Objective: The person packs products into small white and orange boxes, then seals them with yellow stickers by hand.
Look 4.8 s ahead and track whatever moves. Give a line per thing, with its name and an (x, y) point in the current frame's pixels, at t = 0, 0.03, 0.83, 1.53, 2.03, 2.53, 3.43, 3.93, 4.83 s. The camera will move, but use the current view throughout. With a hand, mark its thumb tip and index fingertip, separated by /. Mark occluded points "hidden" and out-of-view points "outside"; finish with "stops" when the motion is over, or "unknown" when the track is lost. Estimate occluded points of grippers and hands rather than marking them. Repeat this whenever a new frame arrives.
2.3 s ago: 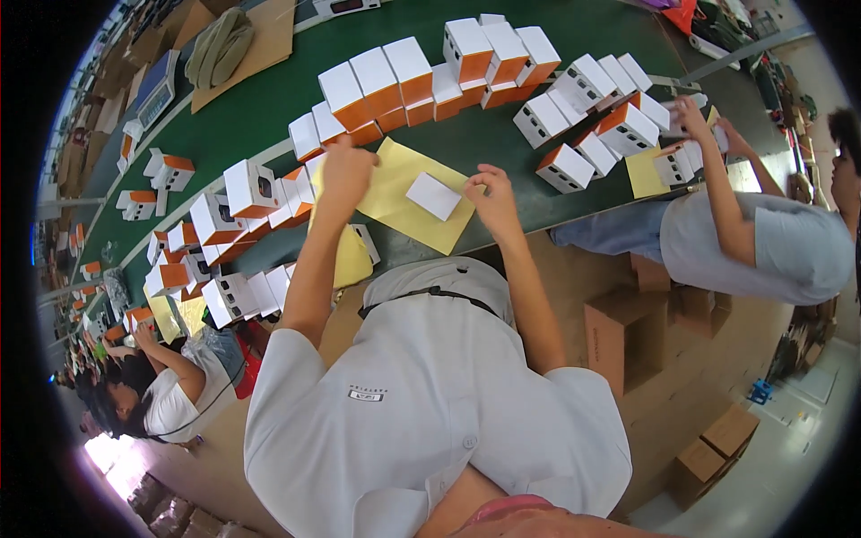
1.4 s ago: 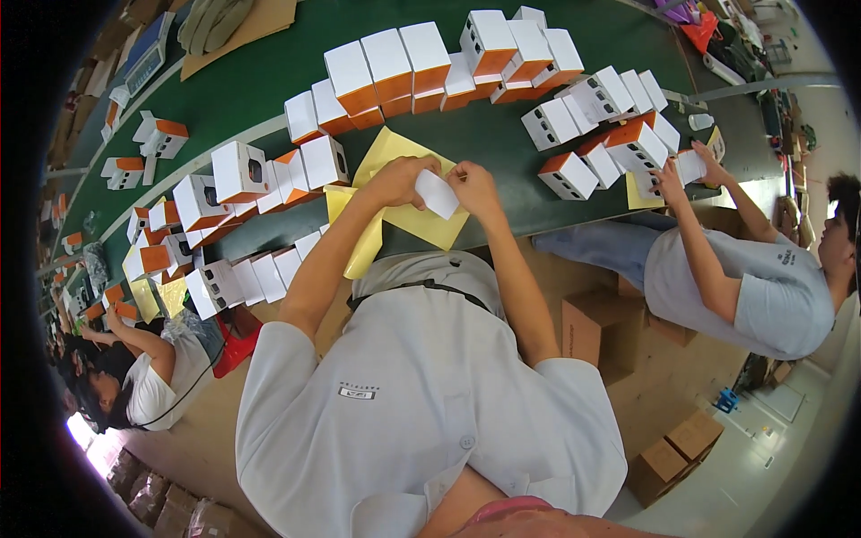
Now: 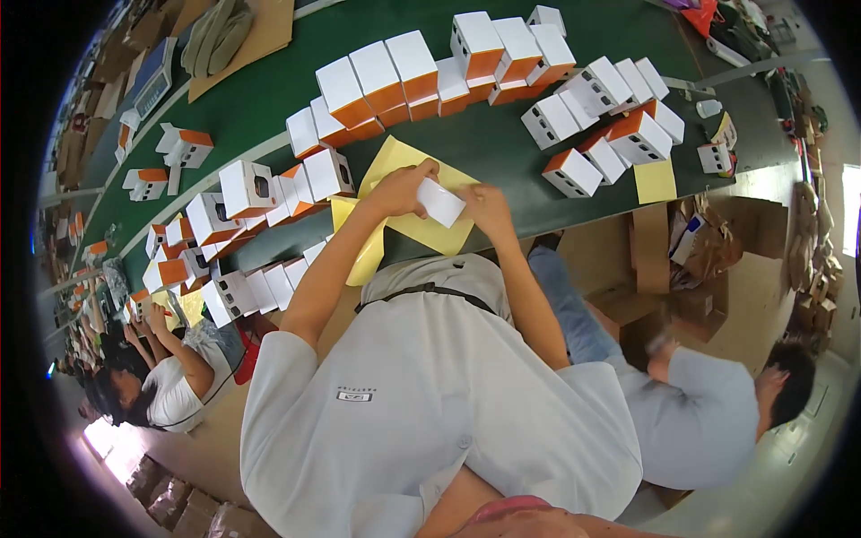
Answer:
small white and orange box: (440, 202) (440, 201) (451, 208) (450, 179) hidden hidden (441, 194) stops
glossy yellow sticker sheet: (361, 242) (361, 242) (361, 242) (385, 183) (405, 236) (442, 205) (456, 232) (440, 261) (441, 265)
left hand: (422, 218)/(432, 174) (422, 218)/(432, 174) (433, 222)/(442, 186) (334, 149)/(335, 131) (300, 177)/(338, 158) (400, 205)/(397, 172) (435, 217)/(436, 196) (433, 210)/(430, 202) (438, 223)/(432, 215)
right hand: (453, 193)/(455, 191) (450, 190)/(453, 190) (469, 195)/(474, 199) (453, 202)/(465, 164) (437, 184)/(431, 159) (480, 187)/(485, 142) (462, 207)/(467, 188) (452, 211)/(457, 198) (456, 217)/(464, 208)

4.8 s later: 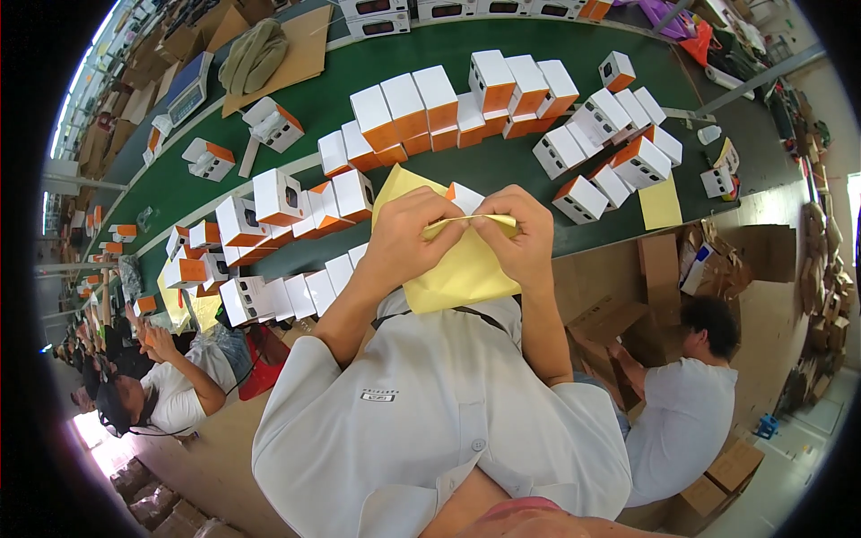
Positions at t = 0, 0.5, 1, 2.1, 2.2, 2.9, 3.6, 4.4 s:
small white and orange box: (464, 198) (464, 198) (464, 198) (464, 198) (464, 198) (459, 202) (463, 204) (475, 176)
glossy yellow sticker sheet: (460, 265) (453, 269) (448, 278) (374, 237) (371, 245) (406, 242) stops
left hand: (459, 226)/(454, 219) (460, 229)/(460, 218) (450, 213)/(456, 220) (375, 192)/(388, 161) (378, 193)/(392, 161) (451, 224)/(462, 189) (452, 224)/(464, 190) (477, 193)/(452, 169)
right hand: (474, 222)/(481, 214) (486, 220)/(479, 212) (487, 224)/(484, 218) (512, 200)/(515, 197) (512, 198)/(515, 195) (469, 206)/(472, 204) (466, 204)/(473, 195) (517, 204)/(500, 179)

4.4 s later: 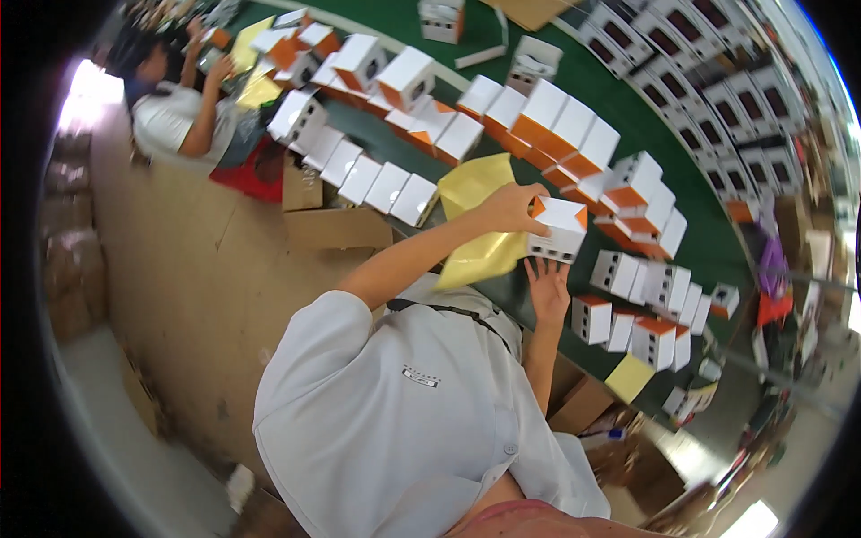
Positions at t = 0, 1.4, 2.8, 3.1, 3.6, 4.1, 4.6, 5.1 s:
small white and orange box: (557, 229) (317, 134) stops
glossy yellow sticker sheet: (482, 256) (374, 248) (570, 311) (549, 310) (542, 331) (562, 319) (570, 319) (555, 324)
left hand: (541, 238)/(543, 202) (414, 193)/(418, 190) (543, 279)/(542, 270) (532, 275)/(531, 265) (533, 289)/(531, 278) (541, 282)/(541, 274) (563, 289)/(565, 282) (559, 289)/(549, 284)
right hand: (556, 274)/(563, 243) (444, 223)/(432, 223) (557, 291)/(563, 287) (551, 284)/(560, 285) (544, 302)/(550, 302) (563, 294)/(571, 295) (570, 300)/(578, 296) (566, 304)/(574, 300)

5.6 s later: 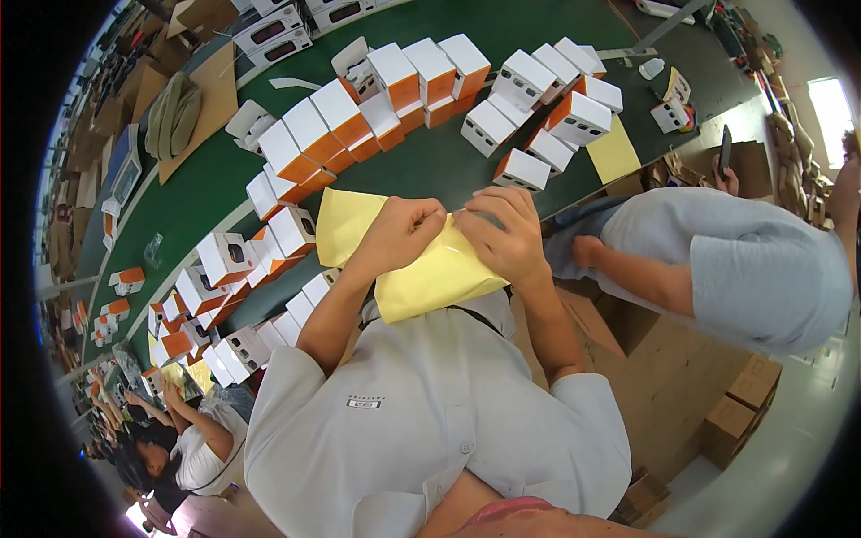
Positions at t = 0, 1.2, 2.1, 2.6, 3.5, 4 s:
glossy yellow sticker sheet: (437, 276) (395, 273) (397, 275) (403, 287) (323, 270) (273, 224)
left hand: (440, 217)/(436, 227) (375, 203)/(379, 221) (381, 208)/(379, 225) (394, 227)/(392, 238) (337, 206)/(332, 195) (294, 178)/(258, 135)
right hand: (469, 226)/(465, 219) (411, 215)/(403, 209) (408, 215)/(410, 209) (417, 238)/(419, 233) (487, 213)/(483, 210) (479, 198)/(477, 186)

